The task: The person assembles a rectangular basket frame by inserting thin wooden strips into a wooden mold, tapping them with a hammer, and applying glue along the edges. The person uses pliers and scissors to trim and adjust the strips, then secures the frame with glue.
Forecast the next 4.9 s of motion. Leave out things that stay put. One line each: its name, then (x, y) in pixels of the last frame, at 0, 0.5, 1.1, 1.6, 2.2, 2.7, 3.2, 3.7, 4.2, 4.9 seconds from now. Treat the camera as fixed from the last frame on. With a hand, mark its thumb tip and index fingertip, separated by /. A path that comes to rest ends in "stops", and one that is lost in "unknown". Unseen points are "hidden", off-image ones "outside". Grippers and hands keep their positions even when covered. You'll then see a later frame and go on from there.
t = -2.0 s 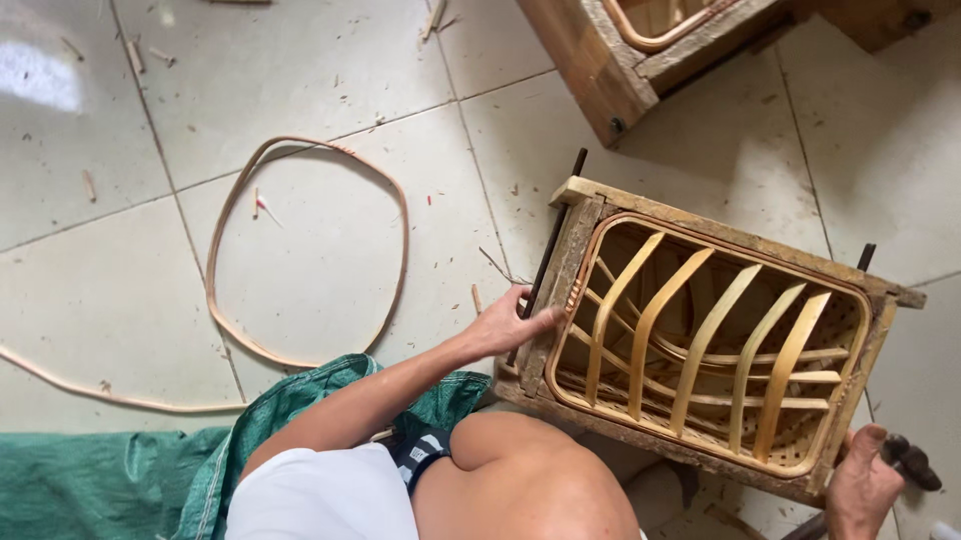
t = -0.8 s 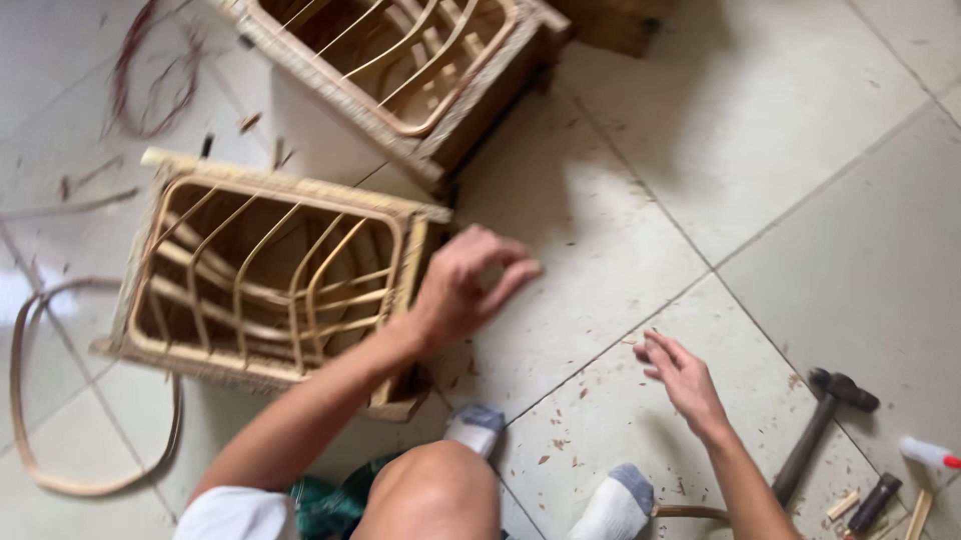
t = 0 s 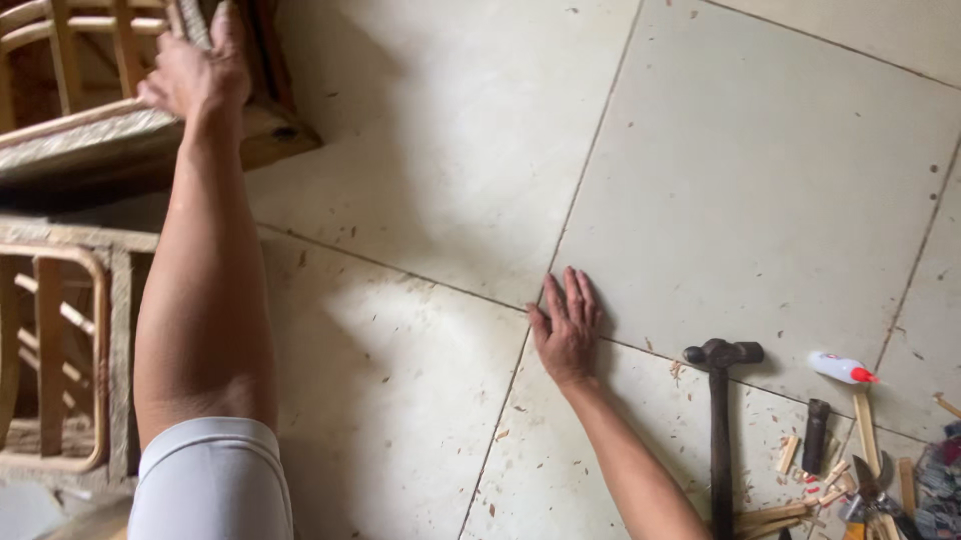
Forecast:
weathered wooden mold with woven basket: (113, 75) (150, 47) (504, 313) (544, 492) (559, 420) (560, 431) (564, 427) (568, 405) (562, 420) (575, 416)
large bunch of pale bamboo strips: (75, 45) (106, 22) (506, 307) (559, 436) (540, 457) (569, 468) (569, 491) (647, 420) (610, 335) (587, 358)
left hand: outside/(176, 30) (255, 119)/(245, 115) (495, 477)/(483, 442) (488, 410)/(430, 355) (502, 364)/(451, 317) (418, 374)/(453, 339) (427, 374)/(453, 334) (493, 339)/(436, 289) (460, 302)/(403, 252) (476, 301)/(433, 258)
right hand: (527, 303)/(547, 272) (510, 307)/(542, 266) (639, 439)/(671, 379) (576, 443)/(575, 380) (479, 365)/(504, 361) (498, 415)/(524, 418) (517, 488)/(543, 471) (604, 381)/(628, 360) (595, 312)/(609, 301) (585, 341)/(574, 314)

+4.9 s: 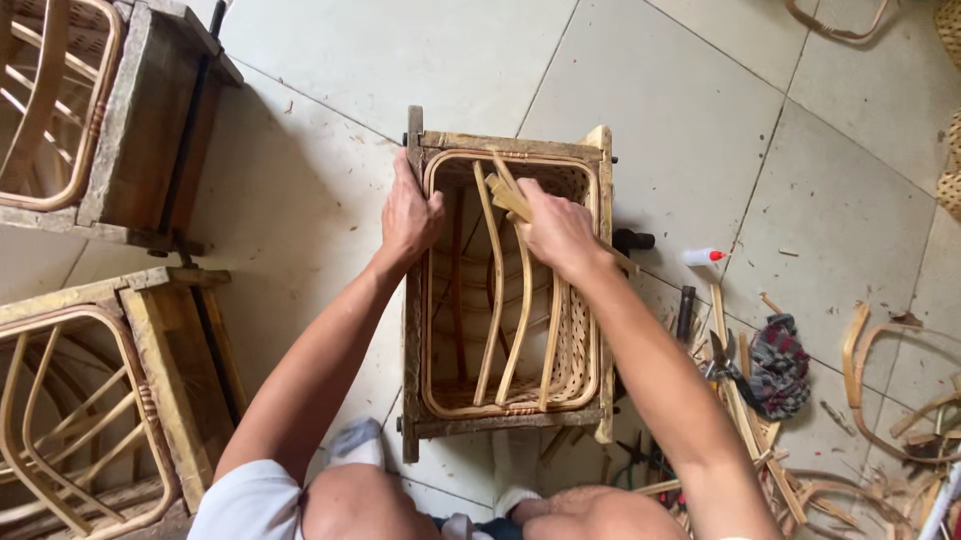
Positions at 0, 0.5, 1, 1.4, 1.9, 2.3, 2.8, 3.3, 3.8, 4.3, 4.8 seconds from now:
weathered wooden mold with woven basket: (510, 285) (507, 287) (458, 271) (453, 271) (449, 277) (494, 288) (505, 285) stops
large bunch of pale bamboo strips: (529, 218) (518, 218) (498, 237) (789, 365) (709, 424) stops
pair of long curved bamboo strips: (468, 300) (468, 300) (503, 307) (526, 312) (527, 309) (481, 291) (455, 294) (481, 281) (497, 234) (404, 207) (399, 213)
bunch of short bamboo strips: hidden hidden hidden (548, 334) (559, 326) (513, 289) (513, 289) (513, 289) (513, 289) (479, 282) (492, 295)
left hand: (433, 194)/(401, 150) (438, 187)/(400, 147) (424, 184)/(401, 167) (397, 199)/(380, 178) (401, 200)/(357, 144) (429, 192)/(383, 142) (430, 195)/(388, 140) (431, 191)/(390, 140) (512, 280)/(499, 284) (425, 268)/(387, 254) (423, 263)/(393, 254)
right hand: (525, 218)/(517, 199) (503, 228)/(511, 212) (465, 185)/(468, 206) (762, 329)/(794, 306) (699, 333)/(737, 299) (488, 244)/(503, 245) (437, 242)/(451, 217) (451, 246)/(451, 187) (532, 165)/(510, 158) (441, 253)/(444, 243) (448, 255)/(452, 246)

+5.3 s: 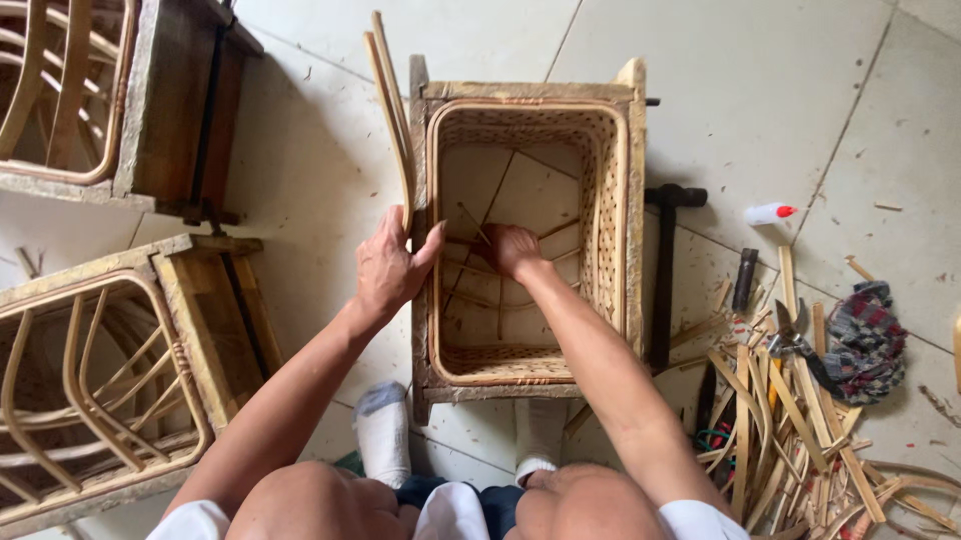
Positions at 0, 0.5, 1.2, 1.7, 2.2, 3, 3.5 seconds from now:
pair of long curved bamboo strips: (404, 165) (403, 161) (401, 167) (402, 168) (407, 186) (406, 198) (395, 190)
bunch of short bamboo strips: (514, 258) (507, 272) (497, 292) (499, 295) (506, 309) (507, 304) (491, 227)
right hand: (462, 237)/(474, 231) (469, 266)/(473, 255) (464, 315)/(472, 286) (470, 314)/(473, 294) (462, 317)/(466, 311) (492, 320)/(509, 328) (464, 207)/(462, 212)

